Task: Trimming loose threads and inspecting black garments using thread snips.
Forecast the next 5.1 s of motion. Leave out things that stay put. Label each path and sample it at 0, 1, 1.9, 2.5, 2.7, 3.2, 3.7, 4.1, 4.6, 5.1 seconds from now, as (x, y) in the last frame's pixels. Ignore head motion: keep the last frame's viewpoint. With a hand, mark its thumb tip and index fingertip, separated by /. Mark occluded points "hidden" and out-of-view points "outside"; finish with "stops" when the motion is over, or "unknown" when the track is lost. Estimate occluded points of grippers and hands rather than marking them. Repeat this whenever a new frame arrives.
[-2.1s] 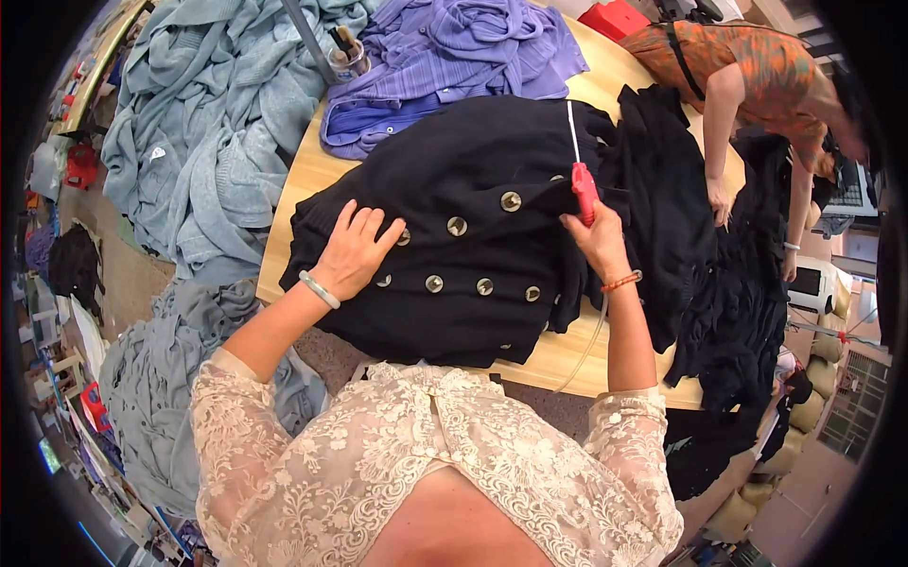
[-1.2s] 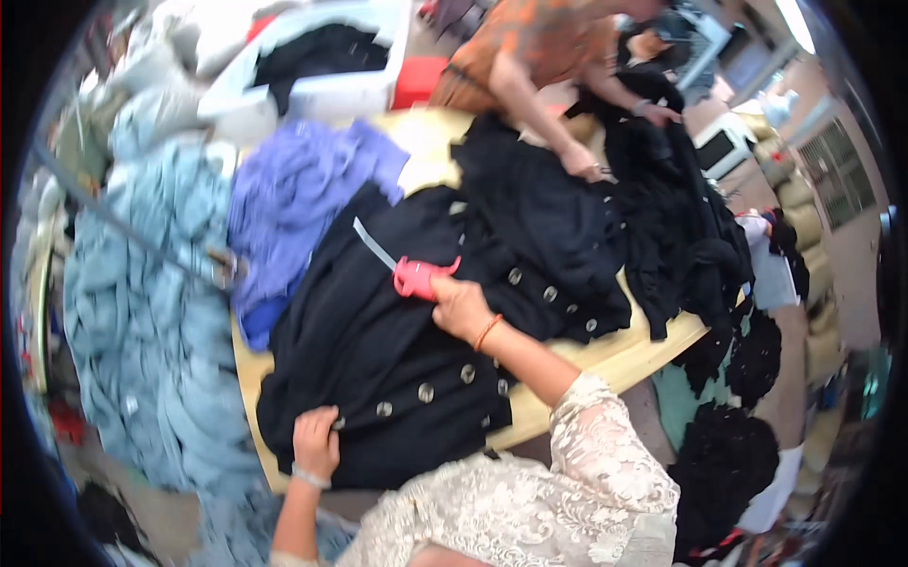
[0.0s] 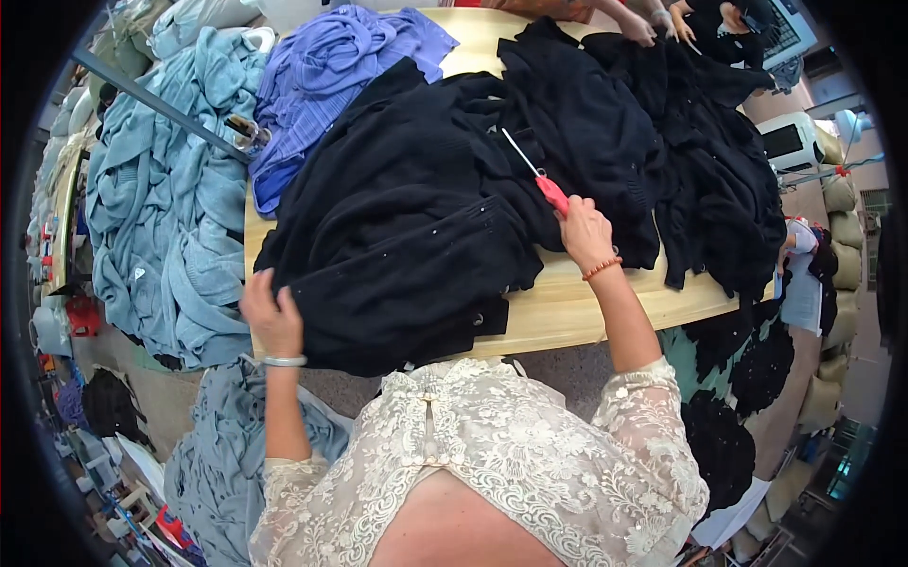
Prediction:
red-handled thread trimming tool: (549, 190) (532, 255) (372, 302) (324, 334) (379, 276) (455, 230) (450, 134) (462, 116) (567, 272) (426, 358)
black buttoned cardigan: (402, 220) (392, 227) (363, 244) (375, 226) (373, 225) (392, 225) (340, 232) (378, 237) stops
left hand: (287, 290)/(273, 273) (492, 268)/(495, 237) (319, 300)/(293, 282) (254, 305)/(255, 295) (257, 260)/(260, 259) (299, 209)/(283, 205) (391, 365)/(398, 359) (333, 345)/(339, 340) (335, 348)/(332, 332) (340, 347)/(332, 342)
right hand: (561, 210)/(571, 207) (543, 275)/(551, 265) (401, 311)/(406, 298) (349, 342)/(352, 324) (391, 290)/(393, 276) (446, 246)/(466, 250) (420, 182)/(453, 166) (443, 149)/(466, 147) (577, 281)/(582, 270) (452, 361)/(453, 347)

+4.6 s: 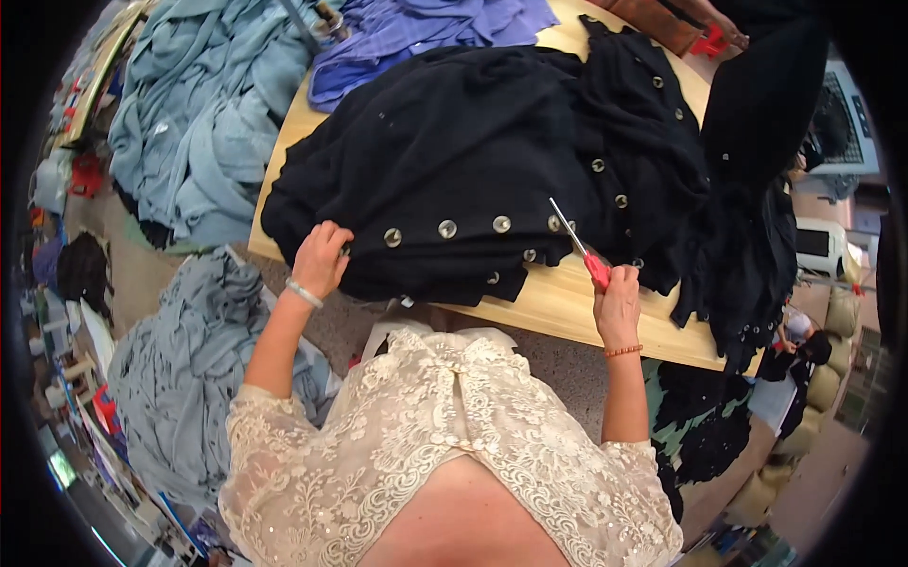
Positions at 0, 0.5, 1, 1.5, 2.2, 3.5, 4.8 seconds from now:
red-handled thread trimming tool: (594, 266) (434, 298) (506, 285) (526, 288) (548, 295) (572, 299) (606, 220)
black buttoned cardigan: (433, 170) (430, 169) (423, 170) (431, 172) (450, 169) (458, 158) (476, 190)
black buttoned cardigan: hidden hidden hidden (642, 165) (642, 165) (642, 165) (473, 64)
left hand: (343, 259)/(348, 240) (347, 260)/(342, 252) (406, 244)/(398, 234) (446, 237)/(444, 220) (484, 235)/(484, 222) (533, 227)/(536, 228) (364, 193)/(360, 136)
right hand: (601, 279)/(609, 270) (459, 310)/(465, 297) (515, 306)/(519, 292) (534, 305)/(540, 295) (553, 314)/(560, 309) (576, 318)/(580, 319) (595, 228)/(597, 237)

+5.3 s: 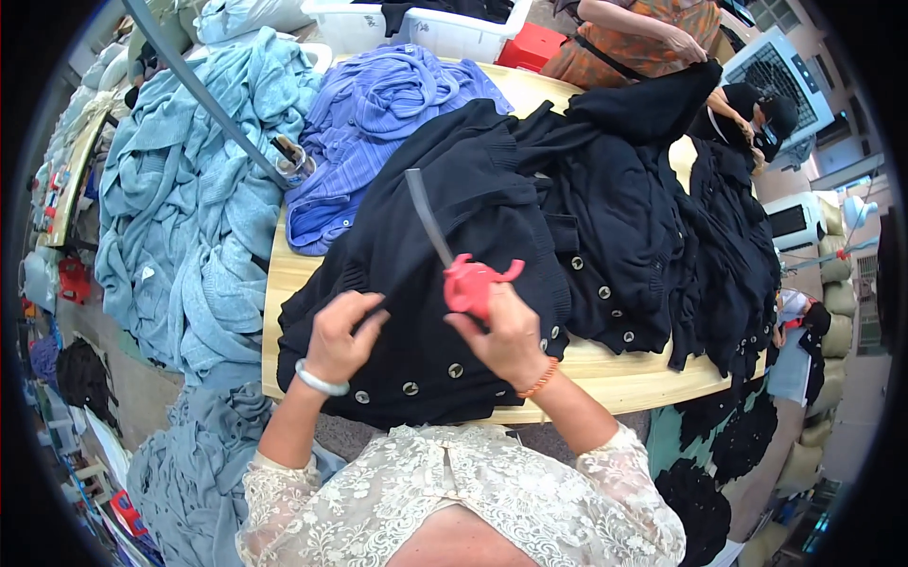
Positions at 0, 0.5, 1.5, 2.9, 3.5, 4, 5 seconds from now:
red-handled thread trimming tool: (468, 283) (497, 197) (711, 296) (490, 376) (499, 389) (484, 389) (565, 360)
black buttoned cardigan: (426, 234) (426, 261) (478, 330) (409, 292) (415, 296) (411, 291) (438, 278)
left hand: (381, 322)/(379, 306) (392, 415)/(400, 399) (264, 385)/(267, 375) (431, 375)/(425, 333) (428, 392)/(431, 363) (406, 376)/(390, 347) (405, 221)/(392, 209)
right hand: (453, 317)/(478, 282) (505, 229)/(505, 212) (680, 333)/(687, 311) (505, 389)/(510, 377) (516, 401)/(508, 385) (501, 402)/(506, 391) (557, 364)/(562, 353)

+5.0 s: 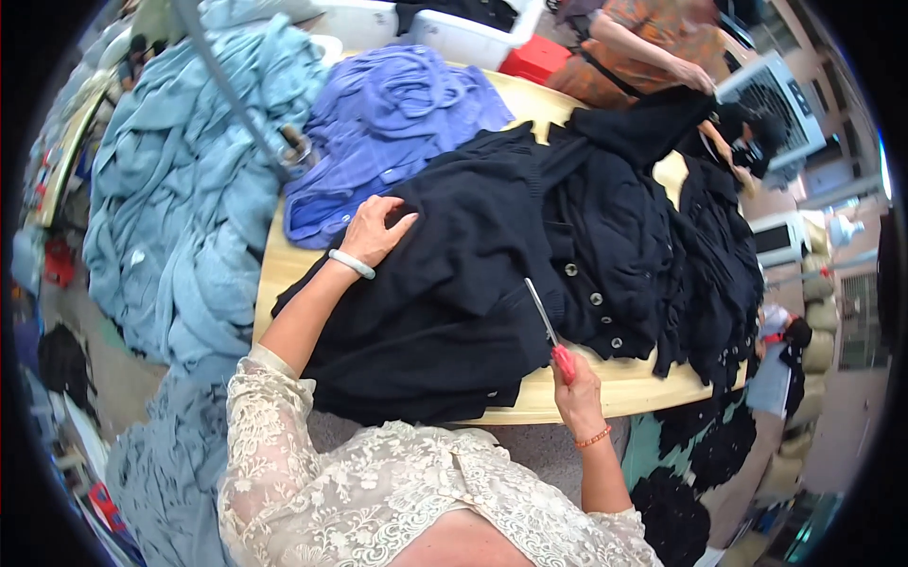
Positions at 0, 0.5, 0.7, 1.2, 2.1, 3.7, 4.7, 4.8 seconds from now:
red-handled thread trimming tool: (562, 360) (669, 283) (611, 274) (590, 317) (498, 252) (552, 354) (462, 397) (482, 392)
black buttoned cardigan: (440, 276) (457, 260) (460, 266) (466, 265) (431, 285) (409, 299) (422, 290) (425, 292)
left hand: (413, 218)/(400, 205) (480, 254)/(483, 241) (423, 157)/(421, 167) (421, 146)/(412, 143) (425, 354)/(433, 343) (330, 370)/(324, 363) (377, 364)/(374, 358) (395, 364)/(390, 353)
right hand: (555, 364)/(559, 353) (646, 280)/(636, 283) (598, 283)/(591, 285) (581, 326)/(582, 332) (493, 294)/(513, 263) (552, 361)/(559, 352) (474, 409)/(475, 393) (490, 404)/(489, 388)

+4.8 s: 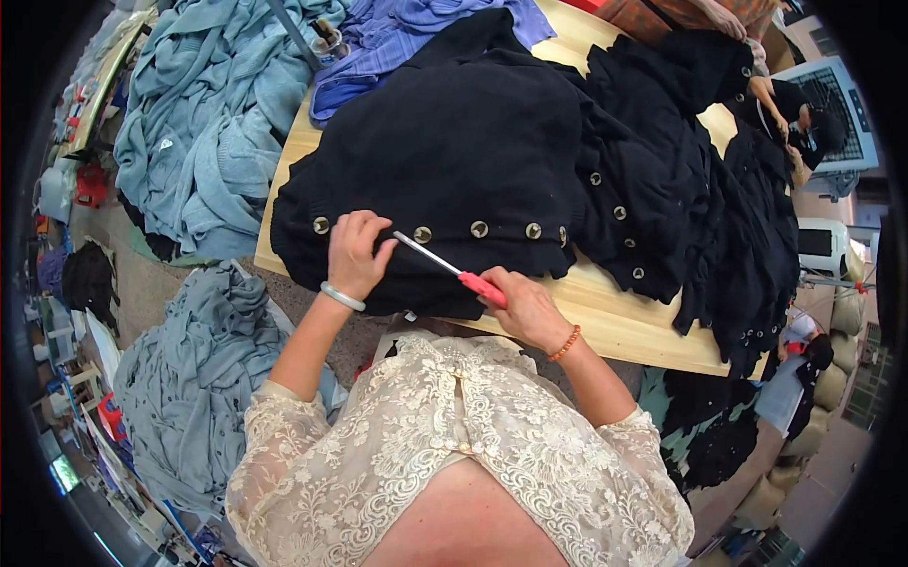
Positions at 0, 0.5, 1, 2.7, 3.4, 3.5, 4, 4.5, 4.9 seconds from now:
red-handled thread trimming tool: (478, 285) (498, 294) (533, 296) (625, 348) (607, 214) (574, 191) (420, 152) (438, 29) outside
black buttoned cardigan: (433, 167) (458, 167) (479, 166) (434, 218) stops
black buttoned cardigan: (648, 191) (648, 191) (648, 191) (662, 191) (504, 76) (476, 72) (449, 70) (407, 13) outside
left hand: (391, 239)/(387, 224) (420, 243)/(417, 237) (469, 233)/(471, 226) (639, 226)/(651, 222) (343, 149)/(330, 135) (357, 209)/(339, 185) (407, 205)/(401, 194) outside outside
right hand: (485, 299)/(487, 282) (508, 312)/(511, 299) (539, 314)/(546, 305) (621, 344)/(620, 349) (592, 228)/(598, 226) (562, 211)/(569, 206) (443, 186)/(441, 163) (419, 48)/(421, 37) outside

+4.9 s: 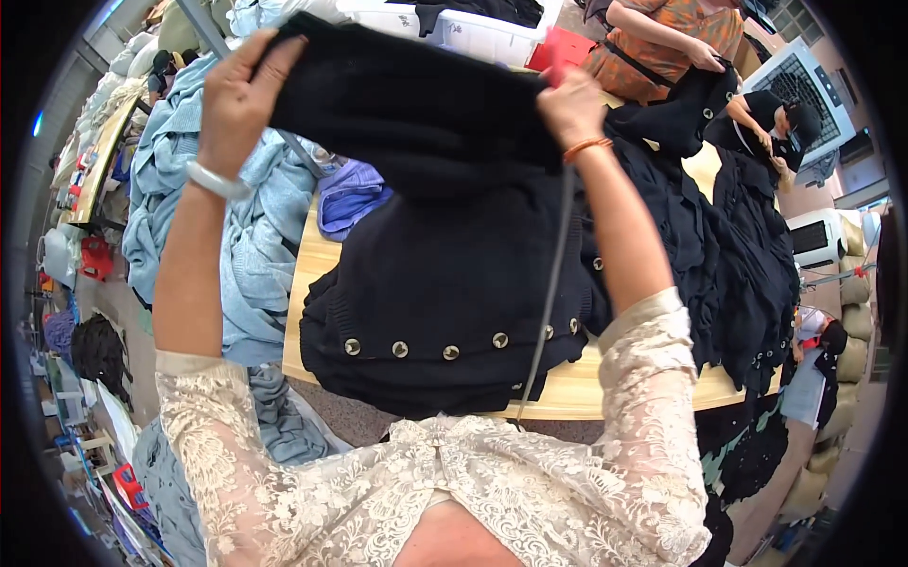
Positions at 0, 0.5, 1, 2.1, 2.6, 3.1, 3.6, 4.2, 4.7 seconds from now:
red-handled thread trimming tool: (556, 68) (738, 226) (619, 249) (540, 337) (435, 357) (601, 337) (595, 337) (613, 329) (621, 247)
black buttoned cardigan: (426, 120) (479, 250) (471, 245) (458, 247) (460, 241) (472, 239) (471, 232) (469, 226) (477, 235)
left hand: (288, 50)/(294, 36) (222, 299)/(225, 289) (339, 300)/(334, 284) (527, 331)/(531, 289) (353, 334)/(330, 292) (542, 321)/(546, 279) (539, 314)/(539, 291) (413, 157)/(406, 155) (437, 365)/(459, 333)
right hand: (548, 83)/(552, 82) (712, 278)/(709, 252) (621, 272)/(632, 271) (548, 351)/(558, 339) (468, 370)/(472, 354) (604, 351)/(610, 344) (599, 349)/(606, 341) (609, 336)/(616, 339) (601, 259)/(602, 267)

